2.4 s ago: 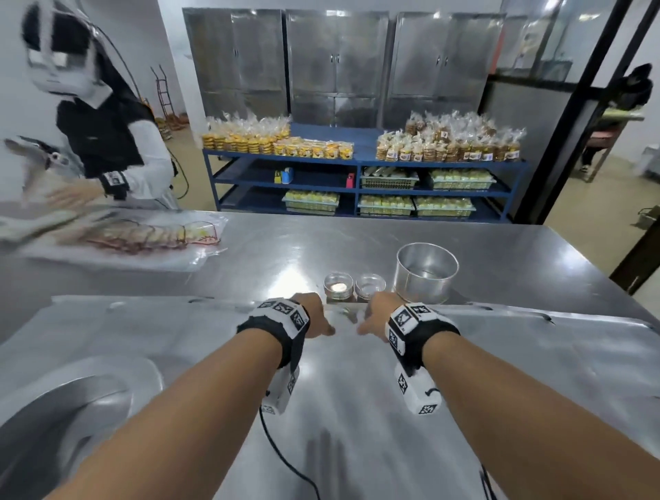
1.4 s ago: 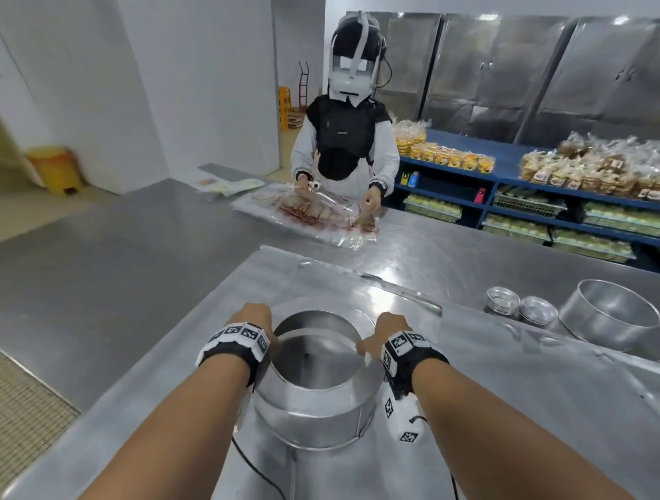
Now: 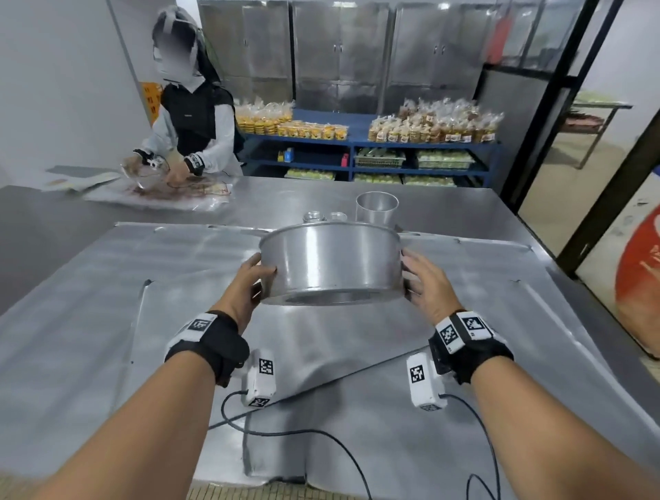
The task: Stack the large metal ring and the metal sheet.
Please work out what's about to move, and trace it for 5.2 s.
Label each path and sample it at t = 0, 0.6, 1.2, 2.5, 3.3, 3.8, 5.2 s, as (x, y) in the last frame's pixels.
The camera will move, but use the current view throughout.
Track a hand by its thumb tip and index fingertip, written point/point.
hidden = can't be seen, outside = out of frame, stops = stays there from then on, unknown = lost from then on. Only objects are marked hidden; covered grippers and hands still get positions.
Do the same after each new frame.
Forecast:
large metal ring: (330, 265) (360, 365) (346, 393) (382, 391) (382, 391) (382, 391) (348, 391)
round metal sheet: hidden hidden (580, 449) (574, 432) (559, 353) (443, 303) (348, 389)
left hand: (273, 268)/(272, 256) (297, 358)/(296, 325) (289, 393)/(287, 350) (516, 411)/(492, 384) (489, 328)/(472, 310) (397, 287)/(372, 258) (282, 361)/(284, 361)
right hand: (404, 260)/(397, 251) (431, 357)/(430, 350) (428, 398)/(427, 383) (591, 446)/(619, 424) (587, 376)/(639, 336) (463, 326)/(516, 286) (420, 394)/(425, 379)

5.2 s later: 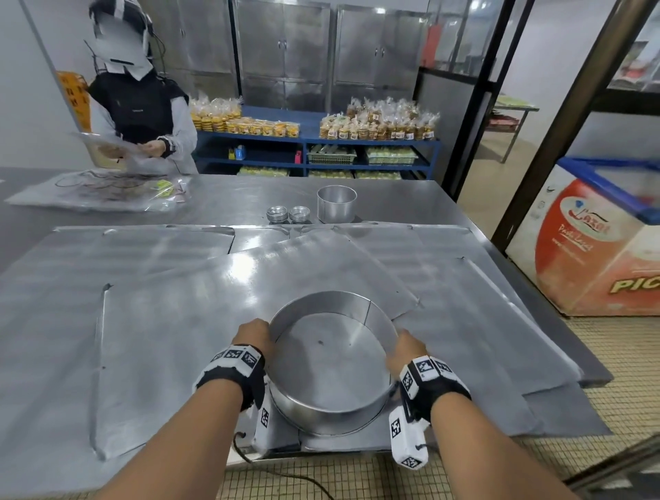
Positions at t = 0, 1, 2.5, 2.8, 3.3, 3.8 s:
large metal ring: (332, 360) (405, 226) (391, 198) stops
round metal sheet: (330, 361) (400, 232) (391, 200) stops
left hand: (266, 343)/(268, 344) (378, 243)/(368, 244) (372, 198)/(369, 200) (372, 196)/(370, 198) (373, 222)/(370, 223) (317, 268)/(309, 262)
right hand: (393, 355)/(396, 344) (435, 253)/(445, 240) (411, 197)/(414, 198) (411, 202)/(411, 200) (407, 210)/(406, 211) (356, 271)/(358, 271)

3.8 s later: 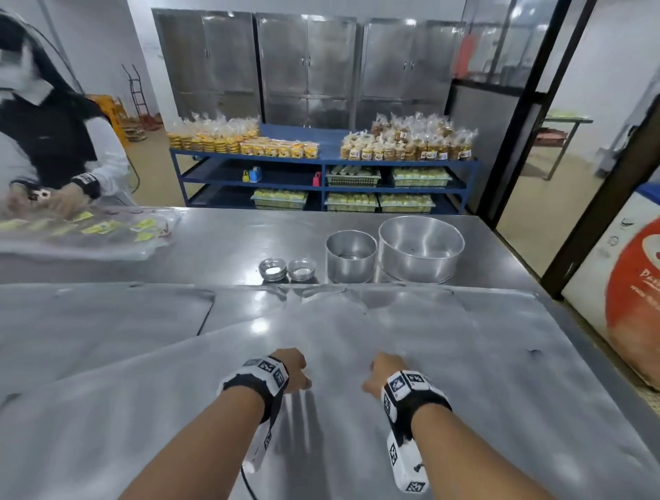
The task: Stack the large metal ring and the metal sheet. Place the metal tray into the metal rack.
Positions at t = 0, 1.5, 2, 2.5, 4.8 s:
shiny flat metal tray: (247, 366) outside outside outside outside
left hand: (311, 379)/(302, 360) outside outside outside outside
right hand: (370, 385)/(374, 383) outside outside outside outside

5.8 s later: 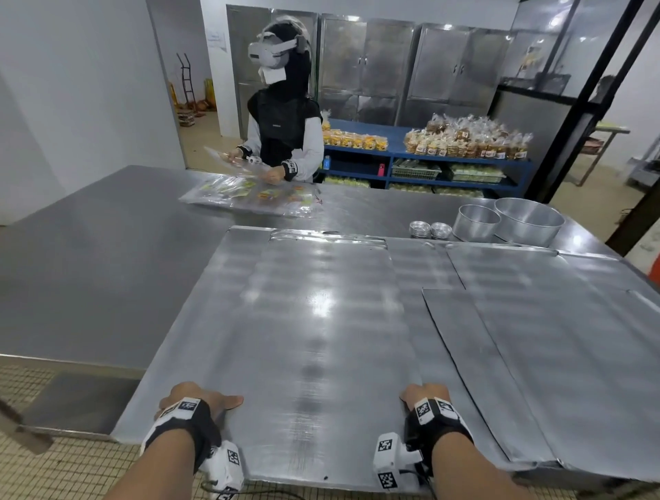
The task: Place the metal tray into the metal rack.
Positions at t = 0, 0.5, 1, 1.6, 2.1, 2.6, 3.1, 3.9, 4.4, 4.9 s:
shiny flat metal tray: (322, 335) (325, 323) (313, 322) (293, 348) (295, 441) (293, 459) (298, 468) (415, 462) outside outside
left hand: (247, 402)/(203, 413) (253, 374)/(196, 375) (249, 363)/(221, 375) (220, 386)/(192, 395) (202, 499)/(156, 498) (199, 489)/(163, 493) (197, 477)/(176, 483) (316, 398)/(293, 395) (446, 430)/(416, 397) outside
right hand: (410, 398)/(409, 404) (403, 379)/(417, 381) (384, 371)/(399, 388) (384, 409)/(384, 417) outside outside outside outside outside unknown

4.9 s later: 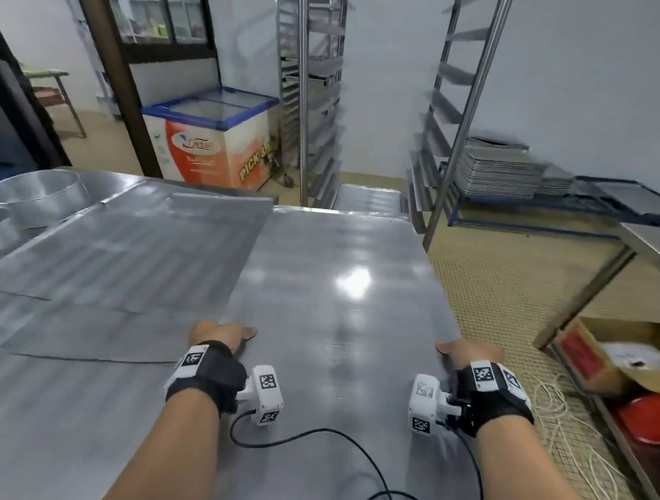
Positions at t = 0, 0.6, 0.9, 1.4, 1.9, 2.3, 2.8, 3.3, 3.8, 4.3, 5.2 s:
shiny flat metal tray: (340, 330) (374, 271) (368, 252) (360, 221) (367, 208) (370, 198) (371, 193) (369, 189) (368, 188) (371, 179) (375, 166)
left hand: (258, 331)/(234, 337) (304, 284)/(277, 288) (307, 270)/(283, 274) (311, 247)/(296, 252) (321, 238)/(308, 243) (325, 232)/(313, 237) (328, 220)/(311, 224) (346, 241)/(328, 229) (332, 265)/(340, 241) (334, 250)/(344, 230) (338, 222)/(348, 208)
right hand: (436, 347)/(450, 357) (445, 307)/(455, 314) (437, 292)/(444, 298) (413, 270)/(418, 266) (417, 253)/(423, 260) (410, 243)/(415, 247) (411, 231)/(418, 238) (394, 247)/(413, 240) (392, 275)/(395, 248) (400, 259)/(395, 235) (396, 233)/(393, 213)

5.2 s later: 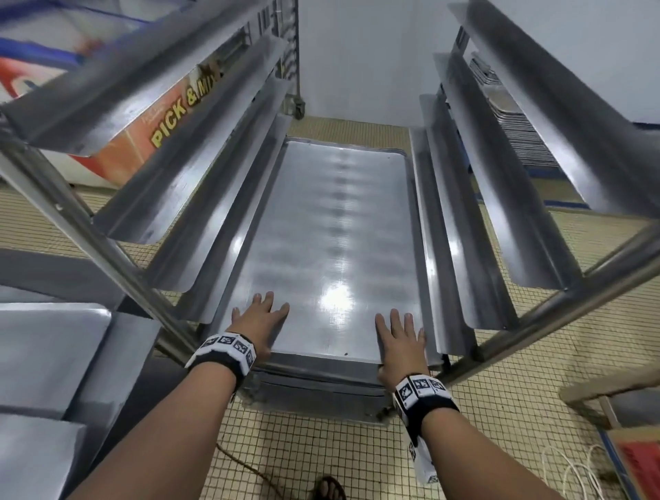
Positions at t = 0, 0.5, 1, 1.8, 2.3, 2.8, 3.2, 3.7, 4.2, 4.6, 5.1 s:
shiny flat metal tray: (335, 242) (165, 367) stops
dull flat metal tray: (31, 459) (31, 459) (31, 459) outside outside outside outside outside outside outside outside
left hand: (260, 350)/(285, 302) (250, 409)/(259, 358) outside outside outside outside outside unknown
right hand: (384, 366)/(380, 312) (367, 399)/(373, 348) outside/(149, 478) outside outside/(10, 405) outside/(26, 457) outside outside outside unknown

